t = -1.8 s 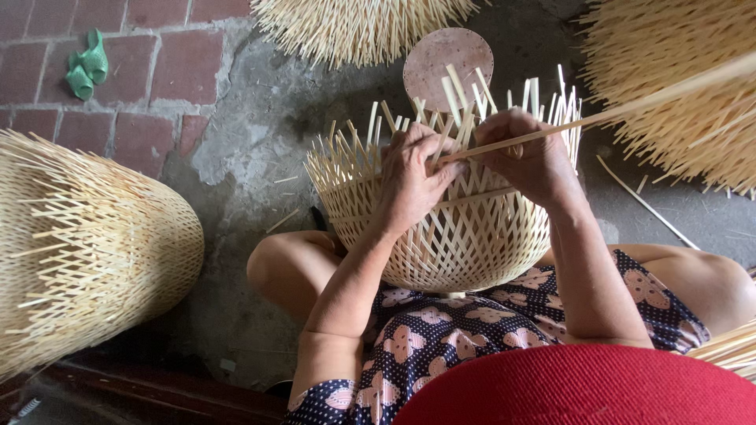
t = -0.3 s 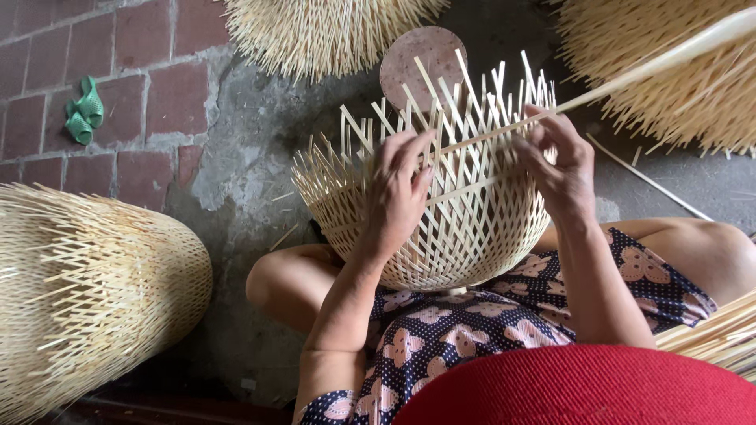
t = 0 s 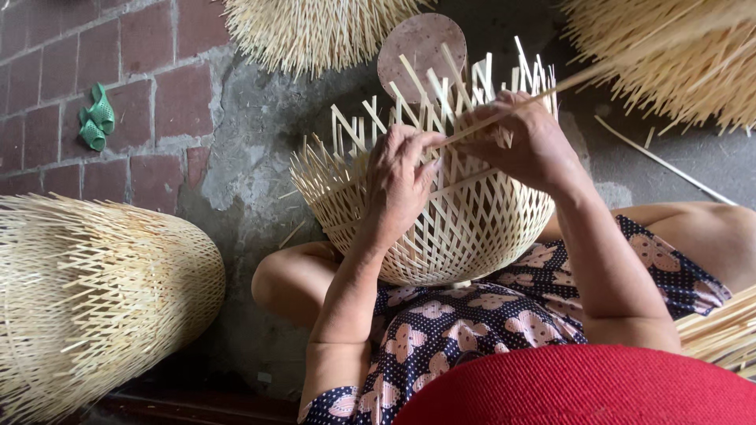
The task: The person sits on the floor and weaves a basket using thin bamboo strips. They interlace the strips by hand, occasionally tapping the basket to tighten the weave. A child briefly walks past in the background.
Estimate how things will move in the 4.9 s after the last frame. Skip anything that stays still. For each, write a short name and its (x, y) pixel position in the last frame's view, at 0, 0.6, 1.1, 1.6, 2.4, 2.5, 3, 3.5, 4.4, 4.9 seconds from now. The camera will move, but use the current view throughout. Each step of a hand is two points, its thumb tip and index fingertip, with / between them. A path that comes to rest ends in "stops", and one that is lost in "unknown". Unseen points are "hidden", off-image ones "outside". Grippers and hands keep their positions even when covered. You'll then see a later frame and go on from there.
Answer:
long thin bamboo strip: (567, 85) (565, 101) (566, 97) (567, 99) (572, 97) (564, 99) (545, 116) (549, 117) (560, 95) (560, 86)
left hand: (439, 163)/(437, 140) (438, 165)/(435, 147) (440, 167)/(428, 125) (445, 167)/(446, 145) (449, 166)/(442, 146) (450, 166)/(443, 146) (449, 168)/(437, 137) (444, 171)/(432, 138) (450, 161)/(437, 132) (454, 166)/(444, 149)
right hand: (465, 145)/(464, 126) (459, 151)/(474, 149) (476, 152)/(473, 144) (474, 140)/(479, 146) (475, 129)/(476, 134) (490, 140)/(492, 139) (494, 121)/(502, 125) (530, 126)/(538, 122) (474, 154)/(482, 147) (452, 150)/(462, 150)

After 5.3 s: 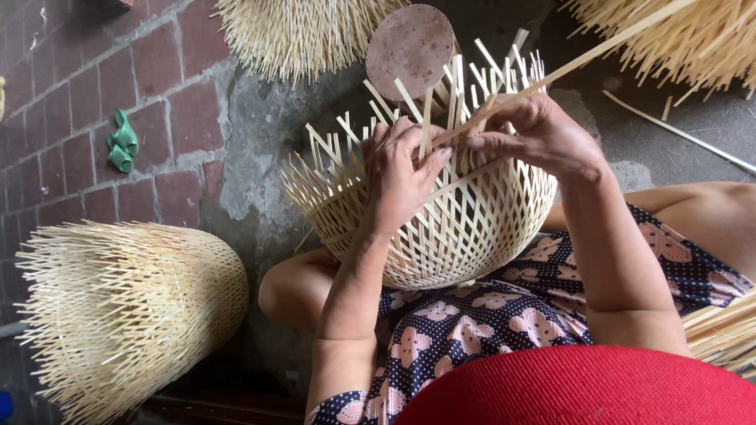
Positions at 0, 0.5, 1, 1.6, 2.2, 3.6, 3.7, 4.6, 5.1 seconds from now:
long thin bamboo strip: (561, 72) (562, 84) (563, 77) (561, 77) (522, 121) (491, 136) (487, 139) (497, 141) (576, 126)
left hand: (452, 155)/(437, 139) (451, 160)/(441, 143) (455, 160)/(446, 141) (465, 177)/(442, 128) (468, 178)/(432, 123) (447, 186)/(433, 190) (459, 172)/(444, 182) (457, 190)/(429, 157) (458, 185)/(450, 160)
right hand: (476, 143)/(468, 142) (461, 135)/(462, 137) (462, 129)/(468, 103) (495, 143)/(494, 141) (490, 131)/(497, 134) (496, 130)/(503, 132) (497, 133)/(504, 136) (504, 135)/(512, 138) (474, 136)/(475, 121)

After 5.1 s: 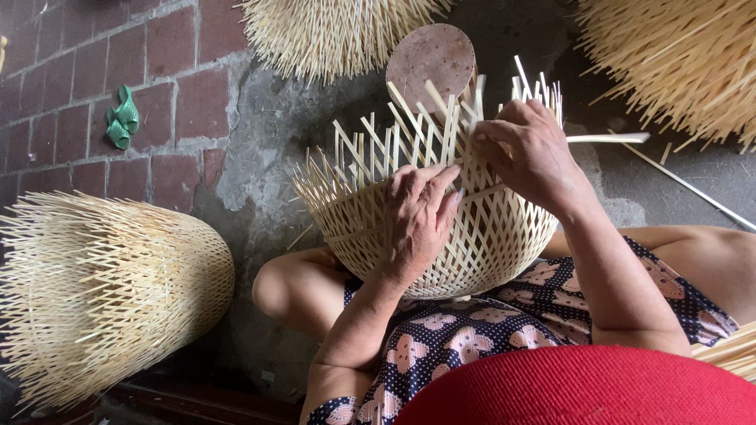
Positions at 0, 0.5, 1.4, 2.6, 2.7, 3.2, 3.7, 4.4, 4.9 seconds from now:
half-woven bamboo basket: (433, 207) (428, 206) (430, 204) (434, 202) (431, 202) (430, 202) (436, 195) (430, 197) (440, 192)
long thin bamboo strip: (572, 139) (586, 127) (600, 117) (580, 127) (584, 126) (621, 121) (605, 111) (639, 115) (621, 110)
left hand: (459, 194)/(453, 169) (463, 193)/(453, 171) (465, 193)/(457, 167) (471, 189)/(461, 176) (473, 189)/(463, 175) (479, 190)/(470, 170) (471, 191)/(467, 177) (487, 190)/(479, 160) (487, 199)/(463, 167)
right hand: (475, 148)/(475, 133) (482, 151)/(497, 100) (496, 121)/(494, 112) (454, 139)/(451, 133) (460, 139)/(457, 133) (473, 122)/(485, 119) (460, 140)/(461, 125) (462, 133)/(469, 123) (455, 133)/(462, 111)

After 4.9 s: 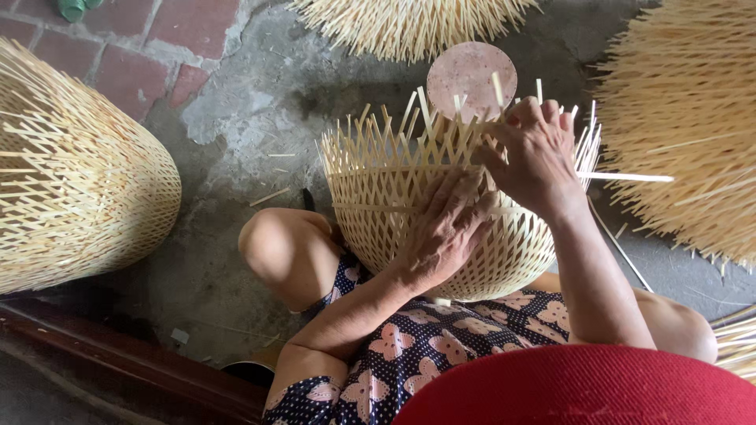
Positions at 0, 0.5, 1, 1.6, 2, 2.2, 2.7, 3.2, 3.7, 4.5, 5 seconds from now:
half-woven bamboo basket: (452, 207) (456, 203) (455, 204) (458, 203) (454, 198) (465, 198) (472, 200) (461, 203) (449, 217) (476, 210) (475, 206)
long thin bamboo strip: (591, 176) (604, 169) (605, 170) (601, 170) (615, 162) (575, 164) (580, 168) (582, 159) (587, 180) (588, 163) (579, 172)
left hand: (495, 223)/(494, 188) (493, 215)/(504, 187) (500, 218)/(506, 187) (501, 220)/(510, 186) (492, 218)/(491, 183) (470, 180)/(464, 163) (478, 181)/(471, 165) (332, 169)/(316, 153) (322, 199)/(331, 195) (451, 203)/(419, 173) (450, 192)/(431, 161)
right hand: (479, 155)/(488, 137) (482, 157)/(488, 138) (478, 151)/(495, 113) (467, 158)/(473, 145) (516, 136)/(525, 95) (515, 196)/(529, 153) (524, 204)/(547, 150) (620, 180)/(617, 184) (587, 185)/(557, 187) (572, 176)/(577, 164) (570, 173)/(568, 184)

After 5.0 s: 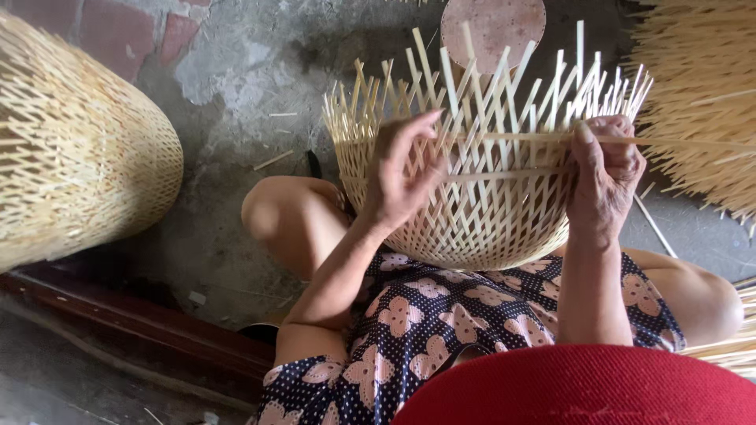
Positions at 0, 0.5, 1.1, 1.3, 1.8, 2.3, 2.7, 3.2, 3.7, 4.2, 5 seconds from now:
long thin bamboo strip: (597, 139) (590, 142) (612, 141) (616, 153) (618, 152) (596, 188) (602, 137) (610, 141) (609, 143) (599, 149) (609, 139)
left hand: (448, 155)/(430, 119) (453, 170)/(441, 174) (482, 153)/(491, 118) (479, 145)/(487, 129) (478, 154)/(483, 138) (466, 151)/(476, 112) (480, 158)/(478, 126) (482, 157)/(482, 139) (476, 154)/(483, 136) (483, 166)/(478, 123) (475, 155)/(477, 128)
right hand: (584, 138)/(581, 150) (579, 135)/(576, 145) (565, 136)/(565, 143) (522, 148)/(524, 120) (489, 133)/(492, 125) (535, 147)/(536, 136) (552, 137)/(529, 130) (510, 130)/(521, 123) (542, 139)/(540, 135) (554, 140)/(566, 147) (515, 151)/(526, 128)

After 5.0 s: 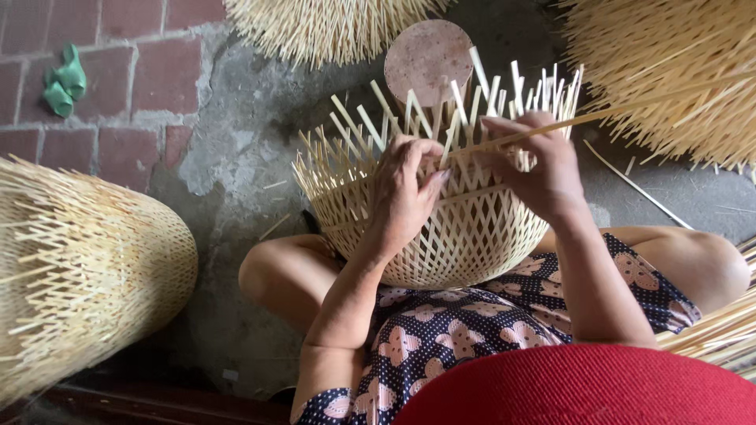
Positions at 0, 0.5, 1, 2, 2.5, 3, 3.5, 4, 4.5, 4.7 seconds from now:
half-woven bamboo basket: (437, 195) (436, 197) (435, 197) (434, 196) (441, 192) (443, 181) (434, 192) (425, 203) (422, 203) (419, 207)
long thin bamboo strip: (579, 120) (567, 139) (566, 127) (555, 116) (508, 150) (509, 144) (552, 140) (565, 126) (558, 134) (552, 130)
left hand: (446, 172)/(437, 148) (451, 170)/(441, 148) (455, 173)/(445, 152) (453, 173)/(445, 148) (436, 177)/(400, 125) (451, 184)/(405, 125) (451, 182)/(445, 142) (445, 176)/(433, 150) (449, 173)/(446, 157) (444, 177)/(435, 158)
right hand: (480, 158)/(484, 136) (475, 166)/(481, 160) (497, 164)/(500, 154) (508, 140)/(514, 122) (504, 152)/(515, 155) (513, 142)/(519, 150) (531, 146)/(552, 144) (459, 169)/(460, 161) (461, 161)/(465, 157) (461, 167)/(461, 162)

